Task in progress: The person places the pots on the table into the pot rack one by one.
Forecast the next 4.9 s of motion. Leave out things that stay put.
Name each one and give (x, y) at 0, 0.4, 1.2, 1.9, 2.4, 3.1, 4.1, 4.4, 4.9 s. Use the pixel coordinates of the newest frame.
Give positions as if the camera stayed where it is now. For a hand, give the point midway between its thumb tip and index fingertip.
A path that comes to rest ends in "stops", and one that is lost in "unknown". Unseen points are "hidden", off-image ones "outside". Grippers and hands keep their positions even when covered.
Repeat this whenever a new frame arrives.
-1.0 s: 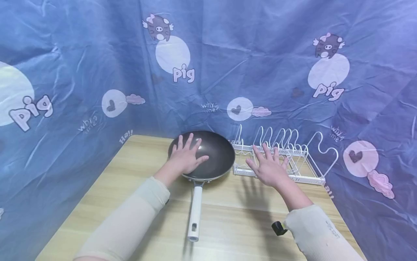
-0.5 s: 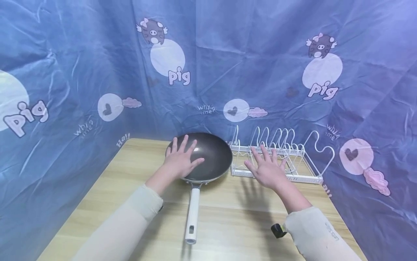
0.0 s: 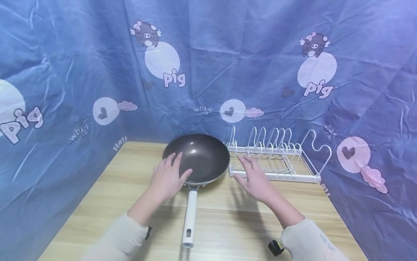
white frying pan with black interior: (196, 165) (196, 165) (196, 164) (196, 164) (192, 163) (195, 151) (216, 133) (222, 129) (233, 122)
left hand: (189, 162) (190, 185) (198, 221) (200, 221) (201, 224) (207, 226) (213, 219) (221, 215) (224, 212)
right hand: (241, 165) (225, 184) (197, 196) (196, 195) (193, 196) (197, 191) (208, 183) (214, 179) (221, 175)

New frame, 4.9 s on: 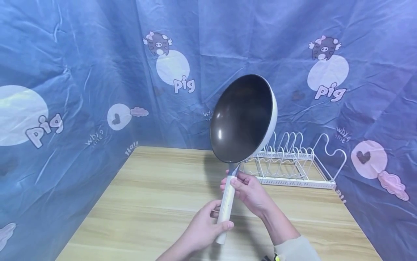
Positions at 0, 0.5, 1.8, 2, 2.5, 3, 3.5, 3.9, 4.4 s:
white frying pan with black interior: (243, 125) (256, 120) (267, 128) (265, 132) (259, 141) (257, 146) stops
left hand: (235, 216) (245, 213) (258, 213) (258, 216) (257, 220) (257, 220) (257, 218) (254, 219) (251, 225)
right hand: (232, 179) (244, 176) (259, 179) (259, 181) (257, 186) (255, 188) (255, 187) (254, 190) (254, 192)

